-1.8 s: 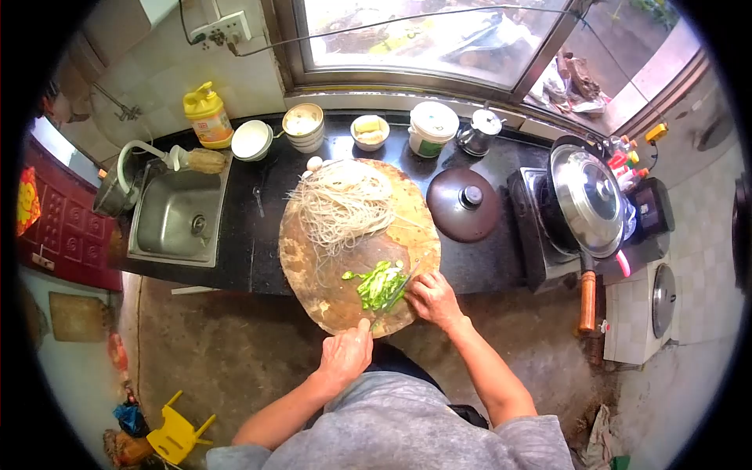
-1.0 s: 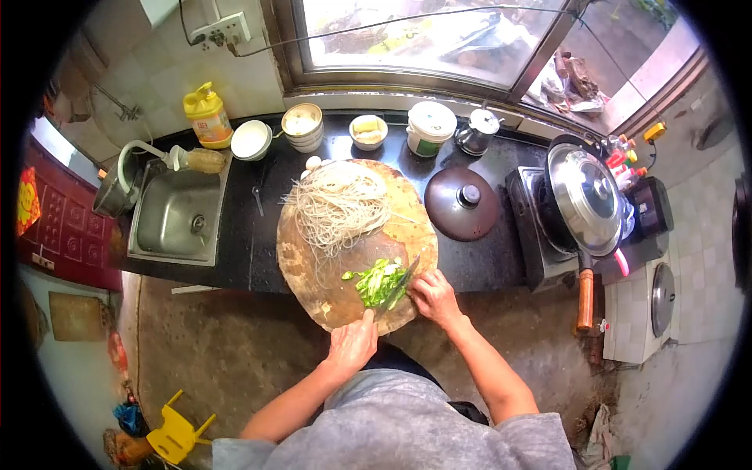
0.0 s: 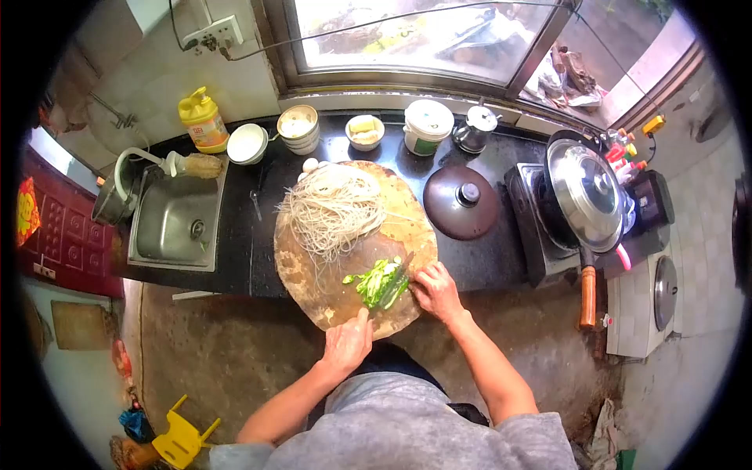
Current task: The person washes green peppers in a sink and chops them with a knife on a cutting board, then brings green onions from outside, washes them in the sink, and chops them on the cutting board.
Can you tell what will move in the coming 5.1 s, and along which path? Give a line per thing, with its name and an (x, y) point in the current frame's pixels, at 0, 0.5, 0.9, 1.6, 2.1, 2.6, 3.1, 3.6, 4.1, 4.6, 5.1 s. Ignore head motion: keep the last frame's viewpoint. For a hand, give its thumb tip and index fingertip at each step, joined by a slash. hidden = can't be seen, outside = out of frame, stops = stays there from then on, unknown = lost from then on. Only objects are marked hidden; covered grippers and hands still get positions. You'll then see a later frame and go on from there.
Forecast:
right hand: (415, 288)/(417, 281) (415, 290)/(417, 284) (415, 290)/(416, 284) (417, 296)/(418, 292) (421, 288)/(419, 285) (420, 290)/(419, 285) (414, 308)/(416, 291) (423, 295)/(418, 289) (421, 295)/(415, 291) (416, 286)/(410, 276) (403, 306)/(403, 303)

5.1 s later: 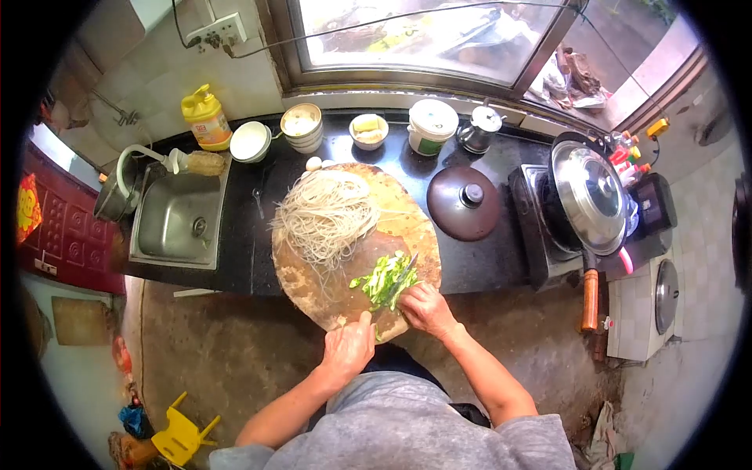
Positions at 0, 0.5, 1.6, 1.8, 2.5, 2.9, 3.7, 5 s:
kitchen cleaver: (394, 286) (384, 283) (369, 291) (374, 289) (364, 282) (357, 284) (403, 291) (344, 281)
left hand: (372, 327)/(366, 321) (365, 323)/(358, 320) (361, 325)/(354, 324) (365, 325)/(360, 323) (354, 317)/(347, 315) (349, 320)/(342, 320) (379, 330)/(371, 328) (349, 316)/(330, 305)
right hand: (405, 307)/(405, 304) (408, 307)/(404, 299) (420, 298)/(415, 288) (406, 298)/(400, 289) (417, 300)/(412, 291) (419, 296)/(414, 288) (421, 295)/(420, 291) (386, 277)/(390, 271)

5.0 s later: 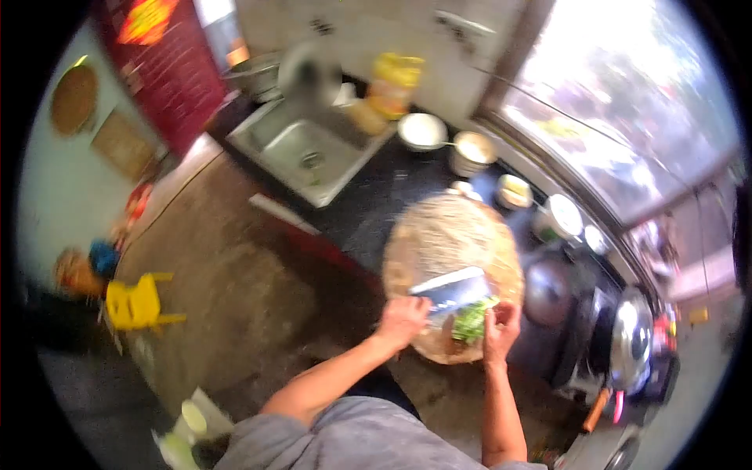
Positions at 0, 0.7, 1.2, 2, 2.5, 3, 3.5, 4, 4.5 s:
left hand: (429, 323)/(424, 305) (237, 384)/(239, 385) (183, 336)/(188, 338) (147, 271)/(146, 274) (172, 89)/(173, 93) (171, 120)/(168, 122) (223, 38)/(223, 39) (247, 37)/(247, 38) (293, 25)/(291, 25)
right hand: (491, 310)/(496, 307) (190, 357)/(184, 363) (151, 323)/(149, 323) (150, 148)/(149, 148) (184, 80)/(183, 80) (209, 49)/(209, 50) (233, 29)/(234, 30) (279, 11)/(281, 12) outside

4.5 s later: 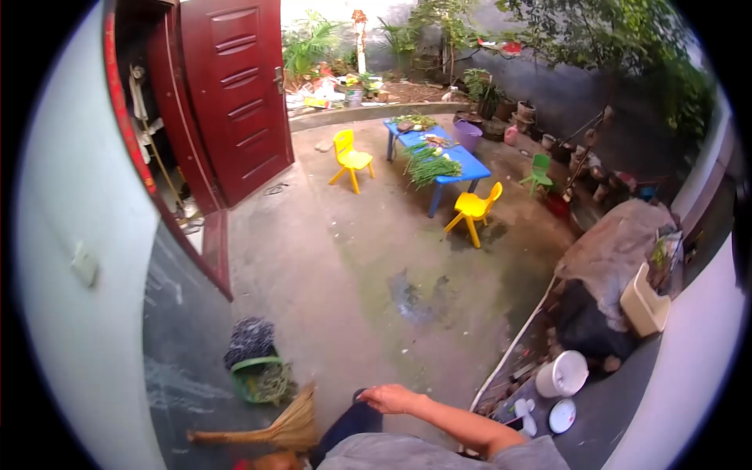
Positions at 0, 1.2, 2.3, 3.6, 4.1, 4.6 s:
bunch of green onions: hidden (412, 118) (429, 125) (446, 95) (441, 111) (455, 146)
left hand: (290, 458)/(293, 464) (343, 198)/(342, 203) (422, 146)/(420, 143) (438, 131)/(441, 129) (426, 154)/(429, 153) (423, 205)/(424, 207)
right hand: (370, 404)/(363, 399) (407, 171)/(404, 173) (420, 149)/(420, 149) (440, 123)/(444, 127) (415, 145)/(419, 148) (409, 192)/(416, 194)

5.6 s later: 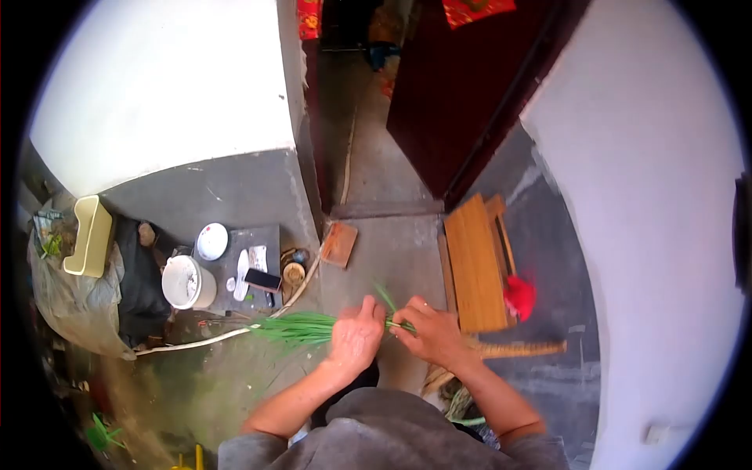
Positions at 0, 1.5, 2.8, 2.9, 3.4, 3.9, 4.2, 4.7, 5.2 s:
bunch of green onions: (329, 328) (351, 48) (204, 44) (194, 52) (177, 93) (173, 95) (174, 94) (179, 108) (172, 102)
left hand: (372, 324)/(374, 315) (359, 43)/(356, 41) (200, 43)/(202, 45) (187, 51)/(190, 52) (163, 95)/(164, 100) (150, 101)/(155, 108) (152, 109)/(156, 117) (157, 125)/(160, 132) (163, 106)/(165, 114)
right hand: (398, 325)/(401, 321) (350, 40)/(350, 41) (193, 42)/(191, 47) (181, 52)/(181, 56) (147, 101)/(148, 104) (148, 118)/(152, 122) (151, 110)/(157, 108) (160, 117)/(158, 125) (162, 113)/(162, 116)

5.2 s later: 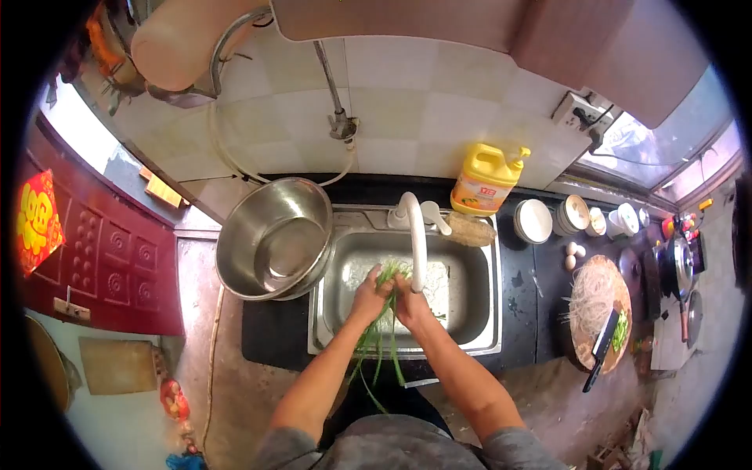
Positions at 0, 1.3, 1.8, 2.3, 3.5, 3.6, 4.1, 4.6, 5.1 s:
bunch of green onions: (381, 311) (405, 296) (381, 319) (410, 302) (425, 321) (421, 314) (426, 298) (422, 303) (394, 281)
left hand: (389, 280)/(379, 266) (387, 284)/(397, 298) (342, 305)/(340, 336) (397, 273)/(400, 272) (410, 278)/(408, 271) (384, 261)/(398, 262) (419, 266)/(421, 260) (422, 271)/(422, 272) (371, 259)/(382, 265)
right hand: (395, 279)/(395, 273) (408, 283)/(394, 290) (443, 270)/(439, 274) (413, 297)/(413, 290) (404, 280)/(403, 258) (400, 285)/(400, 258) (428, 283)/(426, 287) (433, 280)/(434, 268) (418, 284)/(413, 288)

